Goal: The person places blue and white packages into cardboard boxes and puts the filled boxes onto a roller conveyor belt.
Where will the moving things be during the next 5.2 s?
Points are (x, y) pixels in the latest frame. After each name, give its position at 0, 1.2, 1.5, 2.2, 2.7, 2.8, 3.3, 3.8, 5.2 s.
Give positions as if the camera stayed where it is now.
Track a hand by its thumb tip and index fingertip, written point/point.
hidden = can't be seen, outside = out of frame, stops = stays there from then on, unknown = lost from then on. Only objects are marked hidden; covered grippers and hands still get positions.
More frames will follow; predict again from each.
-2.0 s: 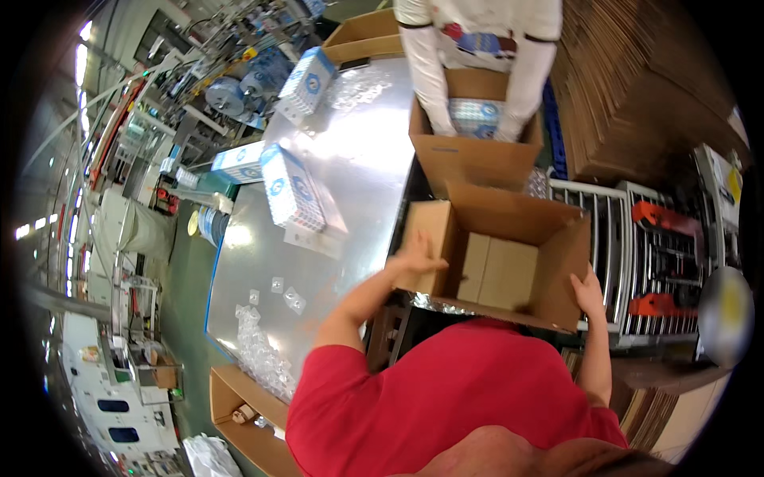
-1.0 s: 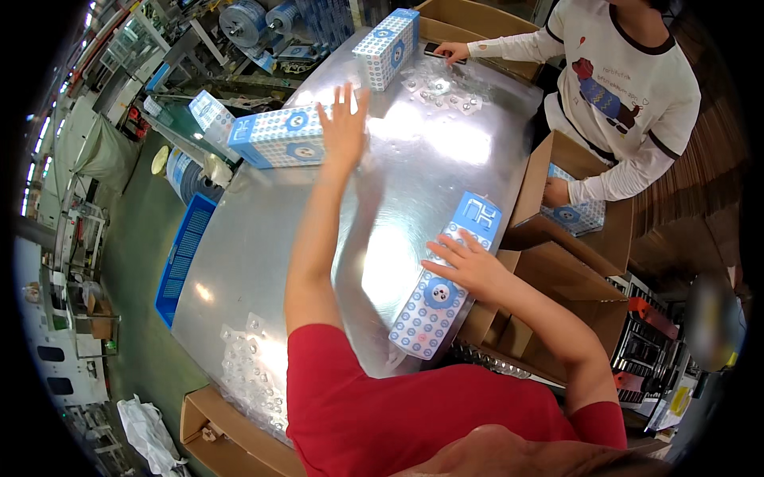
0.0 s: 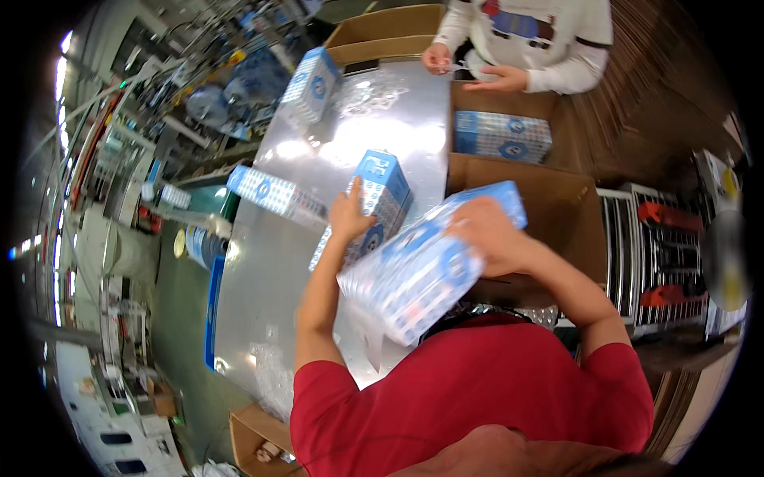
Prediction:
brown cardboard box: (537, 233) (529, 254) stops
blue and white tissue package: (430, 262) (513, 269) (507, 274) (509, 273) (515, 266) stops
blue and white tissue package: (368, 209) (503, 295) stops
blue and white tissue package: hidden hidden hidden (210, 191) (210, 191) (210, 191) (210, 191) (210, 191) (411, 244)
blue and white tissue package: hidden hidden hidden hidden hidden hidden (207, 170) (207, 170) (285, 188)
small clear plastic hooks: (325, 333) (325, 333) (325, 333) (326, 320) (326, 305) (328, 297) (493, 216) (504, 289) hidden
left hand: (373, 224)/(354, 182) (443, 276)/(449, 261) (317, 323)/(302, 315) (322, 328)/(311, 317) (336, 308)/(332, 306) (336, 302)/(333, 300) (486, 231)/(486, 218) (435, 268)/(438, 263) (283, 166)/(272, 162)
right hand: (465, 258)/(448, 230) (523, 294)/(505, 268) (516, 280)/(510, 260) (522, 266)/(518, 252) (530, 269)/(526, 258) (531, 273)/(528, 261) (491, 229)/(479, 217) (495, 293)/(494, 301) (418, 261)/(389, 230)

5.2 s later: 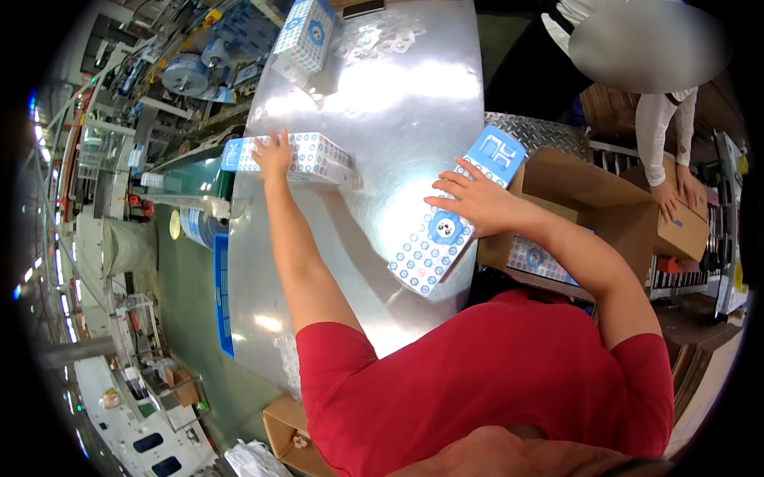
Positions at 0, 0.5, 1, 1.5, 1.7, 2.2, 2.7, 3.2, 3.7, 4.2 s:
blue and white tissue package: (454, 215) (447, 215) (721, 261) (710, 230) (623, 219) (573, 213) (563, 206) stops
blue and white tissue package: (290, 157) (423, 195) (528, 162) (539, 269) (554, 277) (573, 273) stops
blue and white tissue package: hidden (365, 139) (365, 139) (365, 139) (365, 139) (365, 139) (365, 139) (365, 139) (383, 174) (431, 204)
blue and white tissue package: hidden hidden hidden hidden hidden (252, 130) (252, 130) (252, 130) (252, 130) (249, 150)
left hand: (283, 130)/(269, 126) (377, 208)/(369, 179) (441, 185)/(436, 147) (557, 270)/(555, 255) (555, 255)/(546, 244) (538, 266)/(528, 261) (534, 263)/(533, 255) (468, 212)/(473, 189) (399, 176)/(390, 161) (303, 129)/(304, 121)
right hand: (461, 233)/(427, 200) (462, 221)/(423, 208) (697, 283)/(694, 242) (660, 289)/(672, 253) (597, 237)/(585, 217) (550, 217)/(535, 201) (554, 230)/(551, 201) (548, 245)/(546, 220) (509, 221)/(496, 190) (462, 232)/(417, 210)

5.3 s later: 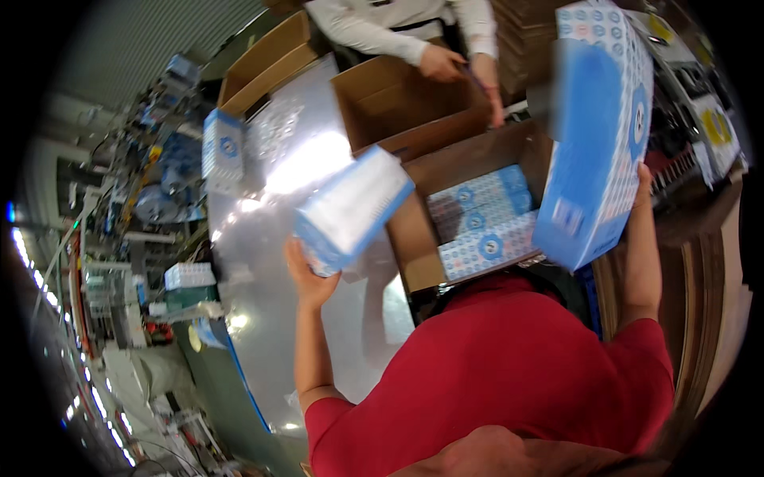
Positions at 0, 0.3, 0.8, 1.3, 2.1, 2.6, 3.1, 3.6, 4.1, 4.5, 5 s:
brown cardboard box: (472, 209) (472, 209) (472, 209) (472, 209) (519, 193) (528, 183) (522, 182) (614, 114) (646, 97) (655, 113) (655, 113)
blue and white tissue package: (597, 137) (592, 153) (486, 217) (484, 215) (484, 215) hidden hidden hidden hidden hidden hidden
blue and white tissue package: (352, 209) (494, 191) (475, 172) (509, 154) (509, 154) (509, 154) hidden hidden hidden hidden hidden
brown cardboard box: hidden hidden (732, 271) (732, 271) (732, 271) (732, 271) (732, 271) (732, 271) (732, 271) (732, 271) (707, 285)
left hand: (337, 259)/(307, 235) (476, 211)/(481, 174) (483, 261)/(485, 234) (466, 237)/(457, 208) (476, 249)/(479, 229) (489, 168)/(491, 144) (470, 211)/(454, 197) (554, 150)/(532, 144) (601, 116)/(589, 107) (463, 275)/(458, 269) (528, 245)/(527, 250)
right hand: (617, 159)/(593, 138) (621, 175)/(596, 155) (500, 207)/(482, 172) (503, 225)/(487, 195) (545, 238)/(536, 191) (545, 203)/(569, 159) (542, 178)/(566, 162) (596, 121)/(604, 103) (611, 147)/(613, 130) (702, 231)/(714, 216) (637, 269)/(638, 269)

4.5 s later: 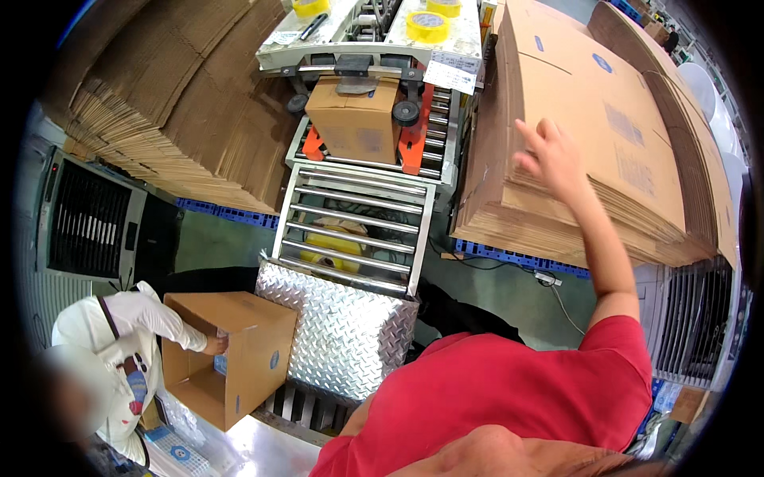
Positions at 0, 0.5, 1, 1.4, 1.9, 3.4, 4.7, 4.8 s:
brown cardboard box: (591, 119) (575, 191) (293, 333) (315, 409) (317, 404) (340, 295) (330, 320) (324, 335)
left hand: (388, 368)/(381, 365) (383, 346)/(392, 339) (241, 436)/(225, 428) (297, 441)/(279, 431) (347, 476)/outside (354, 392)/(353, 388) (353, 380)/(352, 379) (343, 391)/(341, 392)
right hand: (515, 162)/(514, 130) (472, 302)/(472, 302) (426, 353)/(415, 336) (343, 357)/(298, 333) (310, 292)/(313, 262) (370, 188)/(367, 195) (358, 264)/(336, 260) (354, 276)/(332, 268)

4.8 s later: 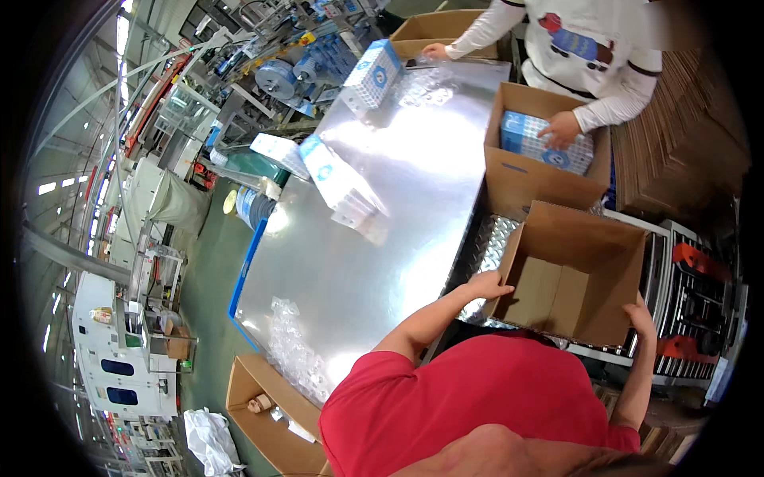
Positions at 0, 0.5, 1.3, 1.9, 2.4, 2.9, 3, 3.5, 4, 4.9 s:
brown cardboard box: (571, 274) (548, 272) (523, 265) stops
blue and white tissue package: (337, 179) (374, 198) (409, 238) (611, 217) (641, 257) (529, 270) (522, 285) (524, 279) stops
blue and white tissue package: (278, 154) (278, 154) (356, 199) (423, 196) (503, 311) (513, 306) stops
left hand: (509, 286)/(498, 280) (386, 215)/(371, 180) (341, 257)/(345, 253) (405, 223)/(396, 179) (513, 317)/(527, 292) (464, 297)/(475, 287) (391, 291)/(392, 281) (335, 368)/(320, 369) (353, 346)/(339, 334) (338, 334)/(320, 331)
right hand: (622, 309)/(623, 285) (610, 276)/(628, 256) (437, 250)/(409, 223) (608, 283)/(619, 240) (636, 316)/(637, 289) (543, 288)/(519, 263) (539, 305)/(515, 277) (530, 302)/(522, 276) (535, 288)/(537, 280) (544, 284)/(540, 269)

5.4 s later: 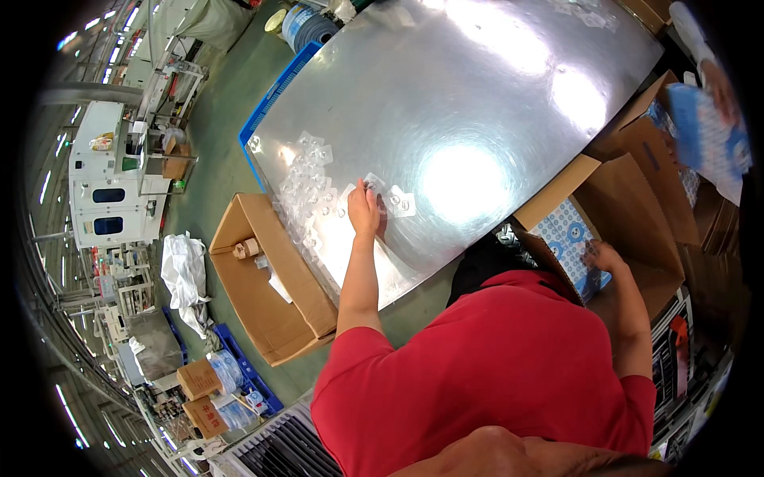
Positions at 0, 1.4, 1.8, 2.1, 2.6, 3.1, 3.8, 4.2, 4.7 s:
brown cardboard box: (600, 236) (600, 236) (614, 258) (600, 264) (609, 259) (613, 244) stops
small clear plastic hooks: (392, 197) (425, 180) (574, 234) (538, 249) hidden hidden hidden hidden hidden
blue and white tissue package: hidden (437, 19) (437, 19) (437, 19) (437, 19) (514, 93) (527, 126) (519, 160) (512, 162)
blue and white tissue package: hidden hidden hidden hidden hidden outside outside outside (506, 89)
left hand: (369, 193)/(364, 183) (433, 174)/(425, 176) (569, 246)/(573, 234) (525, 254)/(538, 248) (518, 42)/(511, 11) (479, 149)/(500, 107) (399, 34)/(363, 31) (423, 20)/(400, 18) (384, 158)/(385, 155)
right hand: (586, 259)/(591, 242) (583, 271)/(586, 246) (600, 313)/(612, 287) (610, 340)/(635, 336) (631, 323)/(653, 318) (561, 174)/(559, 128) (533, 166)/(517, 115) (517, 189)/(502, 151) (520, 184)/(495, 142)

